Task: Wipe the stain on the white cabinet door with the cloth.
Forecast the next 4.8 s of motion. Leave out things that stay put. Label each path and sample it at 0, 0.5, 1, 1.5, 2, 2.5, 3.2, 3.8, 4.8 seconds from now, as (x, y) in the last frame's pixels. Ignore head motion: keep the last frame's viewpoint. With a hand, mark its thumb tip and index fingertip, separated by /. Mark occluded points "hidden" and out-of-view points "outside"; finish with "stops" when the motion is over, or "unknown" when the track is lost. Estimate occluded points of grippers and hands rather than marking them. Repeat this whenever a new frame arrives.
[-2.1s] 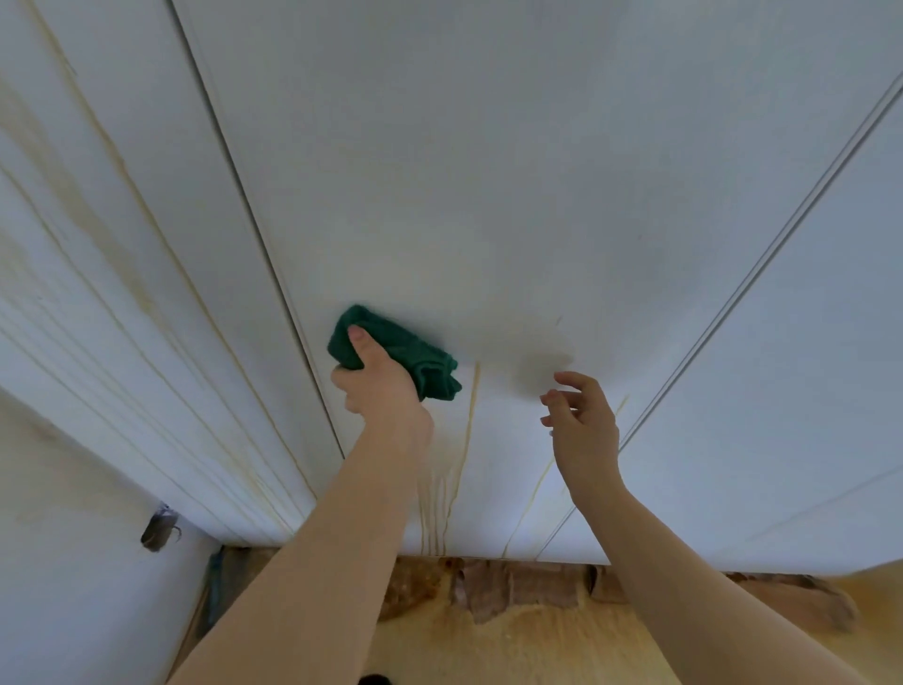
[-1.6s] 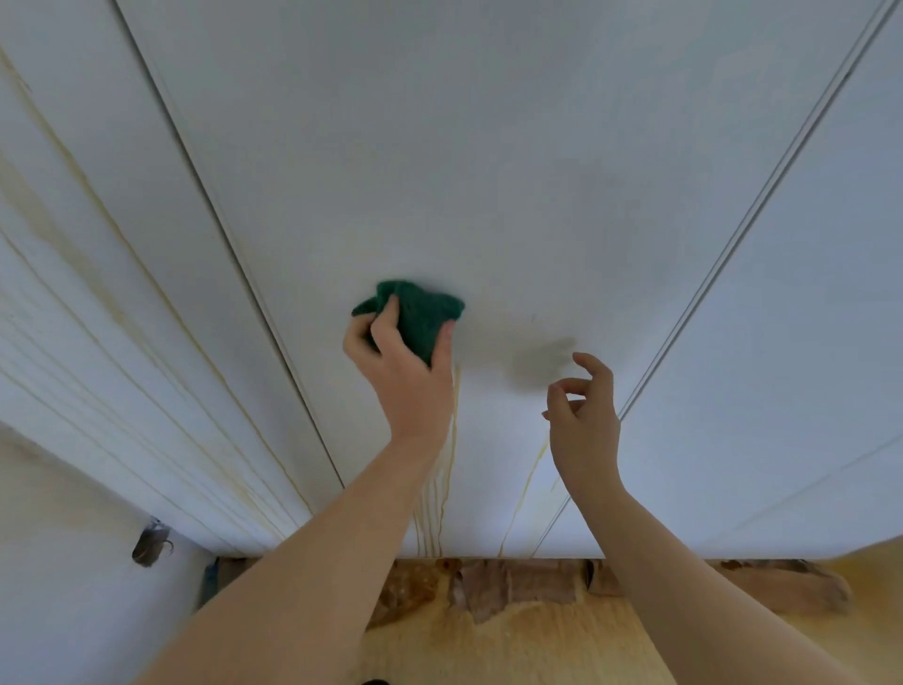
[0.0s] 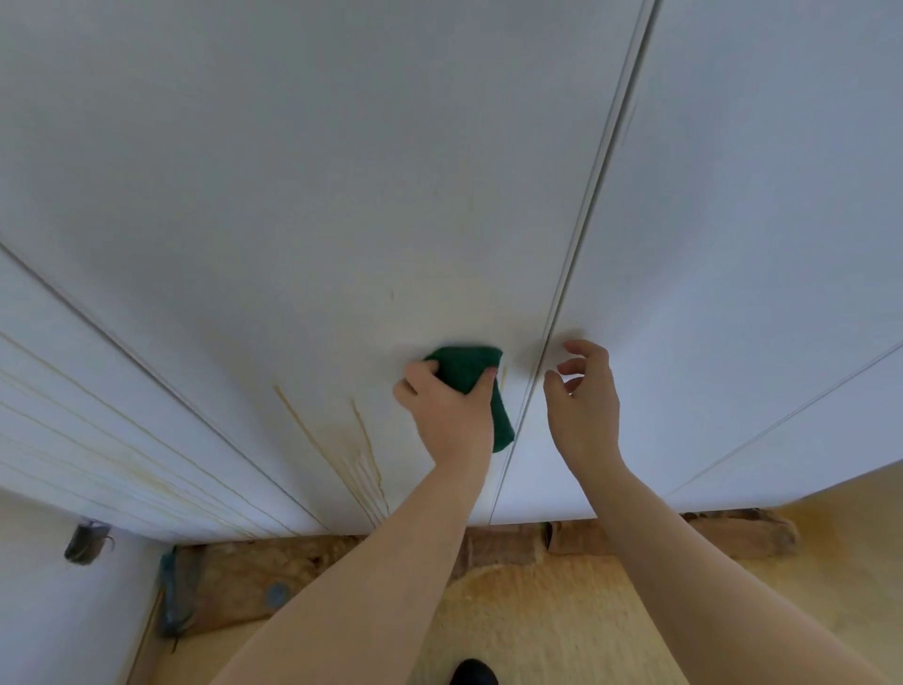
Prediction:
green cloth: (470, 384) (505, 392) (472, 422) (329, 408) (276, 395) (290, 435) (293, 415) (293, 414) (288, 405)
left hand: (489, 369)/(438, 366) (527, 382)/(480, 378) (493, 411)/(451, 404) (357, 399)/(310, 389) (298, 391)/(252, 380) (311, 417)/(273, 411) (314, 405)/(270, 393) (316, 402)/(263, 391) (313, 400)/(256, 378)
right hand: (552, 370)/(563, 341) (563, 386)/(565, 358) (549, 394)/(549, 365) (488, 410)/(473, 395) (410, 403)/(392, 393) (401, 422)/(385, 412) (400, 432)/(390, 416) (377, 429)/(356, 369) (341, 379)/(339, 348)

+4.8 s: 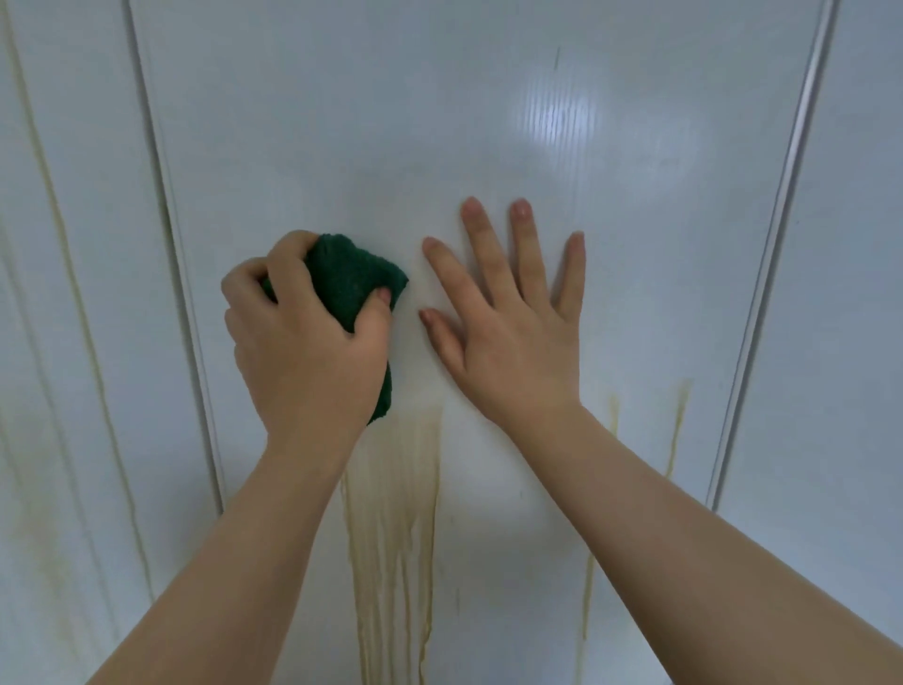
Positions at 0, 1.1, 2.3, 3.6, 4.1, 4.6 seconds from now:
green cloth: (343, 301) (340, 382) (316, 325) (354, 329) (404, 380) (509, 434)
left hand: (387, 289)/(313, 237) (369, 373)/(325, 335) (342, 304)/(303, 279) (387, 314)/(341, 285) (438, 390)/(412, 342) (562, 457)/(565, 411)
right hand: (430, 294)/(440, 231) (458, 293)/(452, 238) (467, 293)/(455, 250) (484, 294)/(456, 255) (487, 296)/(459, 254) (675, 290)/(666, 239)

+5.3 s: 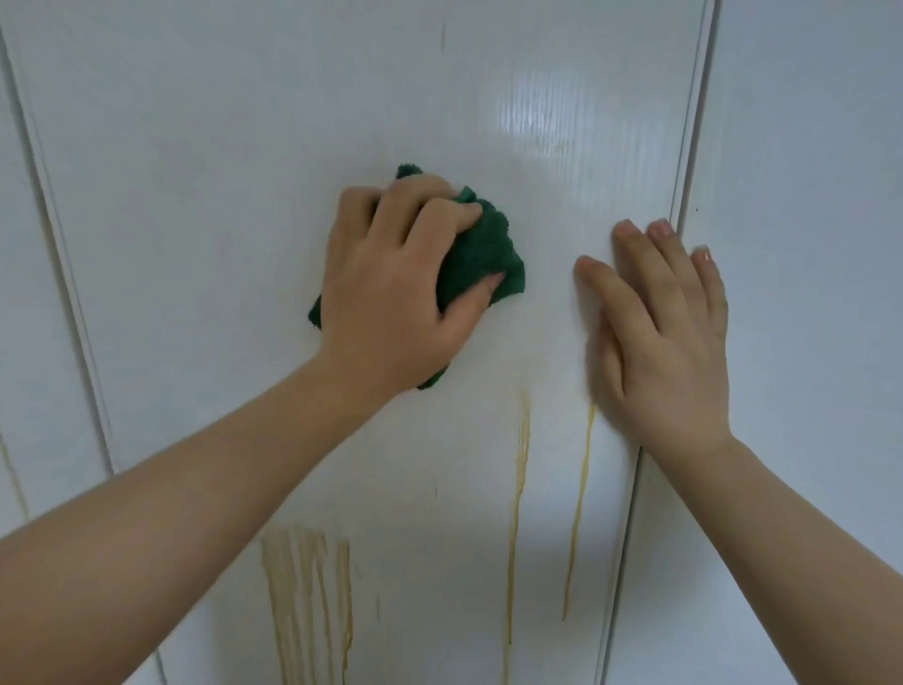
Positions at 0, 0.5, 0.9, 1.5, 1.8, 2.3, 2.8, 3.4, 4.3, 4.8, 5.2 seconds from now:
green cloth: (436, 266) (480, 369) (526, 320) (544, 515) (518, 391) (532, 543) (518, 655) (471, 655) (380, 566) (308, 626) (291, 640)
left hand: (492, 262)/(463, 210) (530, 378)/(512, 330) (586, 329)/(561, 276) (588, 544)/(604, 514) (574, 403)/(553, 361) (577, 560)/(579, 531) (550, 670)/(580, 664) (494, 667)/(521, 664) (429, 572)/(422, 544) (347, 635)/(357, 613) (336, 649)/(348, 623)
right hand: (623, 298)/(602, 248) (659, 312)/(623, 272) (694, 325)/(678, 275) (681, 364)/(636, 324) (675, 381)/(631, 331) (657, 424)/(620, 366) (652, 463)/(615, 397) (633, 512)/(601, 441) (531, 514)/(536, 448) (452, 480)/(437, 447) (450, 479)/(435, 446)

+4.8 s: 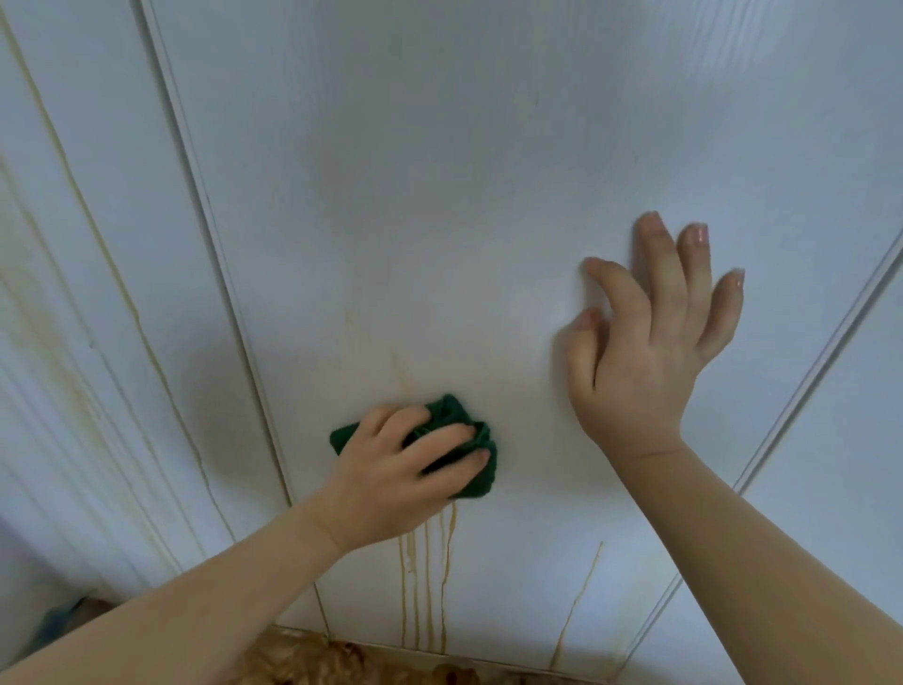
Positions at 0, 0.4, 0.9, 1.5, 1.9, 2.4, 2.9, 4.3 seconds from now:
green cloth: (426, 445) (411, 455) (387, 449) (403, 394) (429, 491) (429, 512) (424, 536) (385, 463)
left hand: (462, 457)/(479, 436) (455, 467)/(468, 445) (419, 454)/(443, 435) (429, 402)/(467, 374) (452, 496)/(487, 489) (451, 521)/(484, 518) (446, 541)/(479, 539) (337, 449)/(322, 461)
right hand: (609, 301)/(599, 257) (608, 298)/(598, 255) (600, 307)/(592, 260) (585, 315)/(571, 276) stops

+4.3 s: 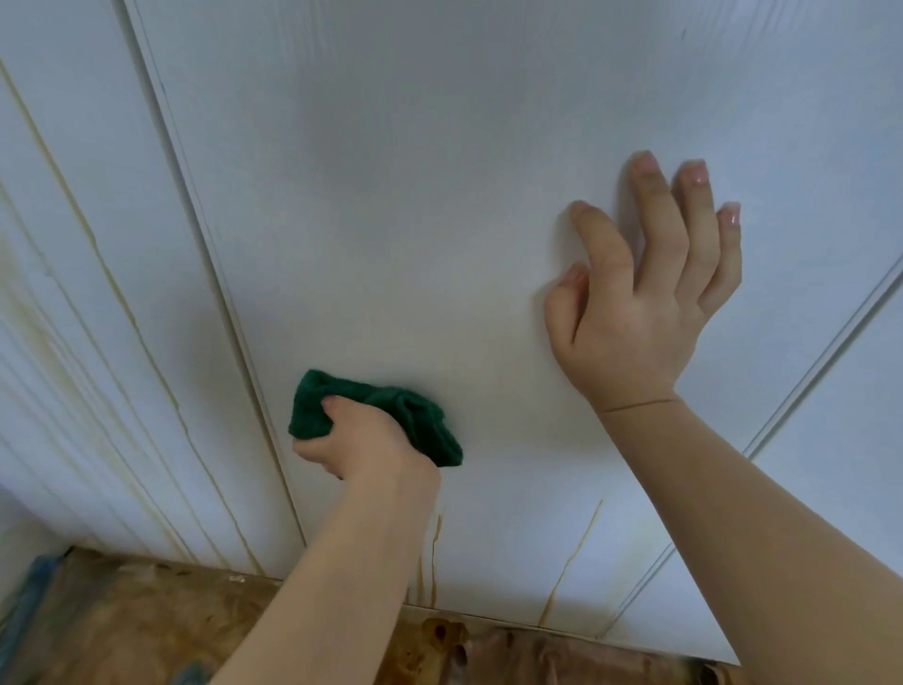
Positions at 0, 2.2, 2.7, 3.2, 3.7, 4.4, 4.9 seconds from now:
green cloth: (377, 415) (457, 525) (470, 509) (489, 516) (615, 592) (590, 546) (578, 546)
left hand: (325, 398)/(309, 412) (426, 541)/(430, 537) (457, 498)/(463, 488) (476, 497)/(468, 484) (608, 522)/(608, 537) (495, 522)/(496, 493) (482, 504)/(501, 504)
right hand: (602, 251)/(588, 197) (602, 256)/(588, 206) (597, 263)/(584, 210) (624, 304)/(603, 257) (606, 588)/(619, 528) (569, 571)/(573, 530) (567, 555)/(571, 516)

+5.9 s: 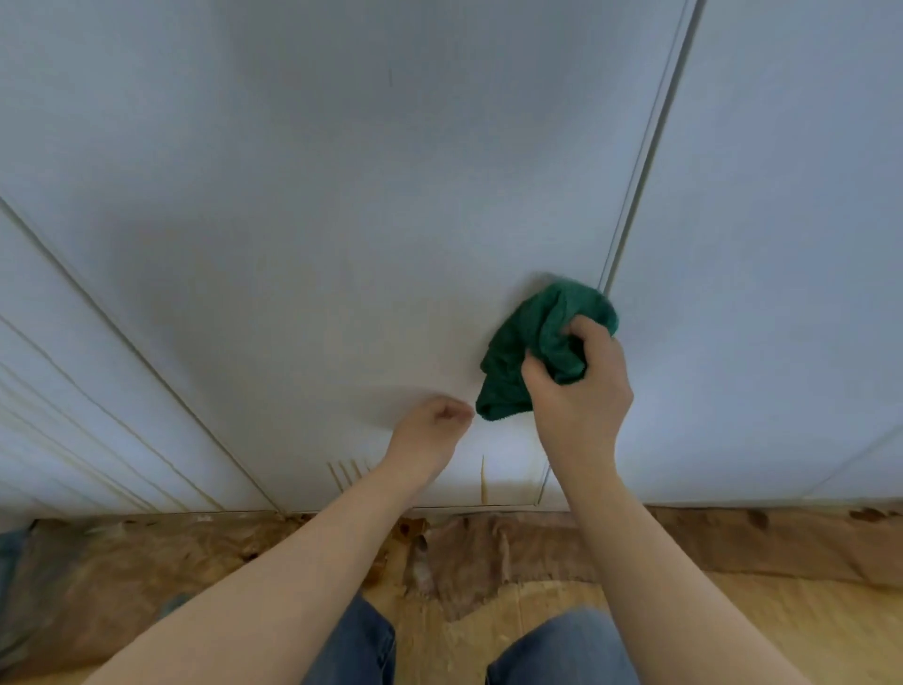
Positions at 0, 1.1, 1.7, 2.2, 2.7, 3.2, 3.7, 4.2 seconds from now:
green cloth: (545, 343) (499, 462) (482, 499) (523, 461) (514, 474) (510, 500) (456, 513) (458, 521)
left hand: (468, 409)/(475, 409) (446, 454)/(458, 452) (447, 456)/(450, 456) (456, 461)/(457, 459) (455, 461)/(459, 461) (448, 461)/(462, 463) (422, 499)/(436, 505) (409, 502)/(420, 510)
right hand: (531, 359)/(550, 327) (485, 478)/(495, 450) (475, 505)/(482, 493) (521, 463)/(539, 452) (510, 470)/(529, 454) (509, 495)/(528, 487) (438, 522)/(462, 515) (454, 520)/(469, 513)

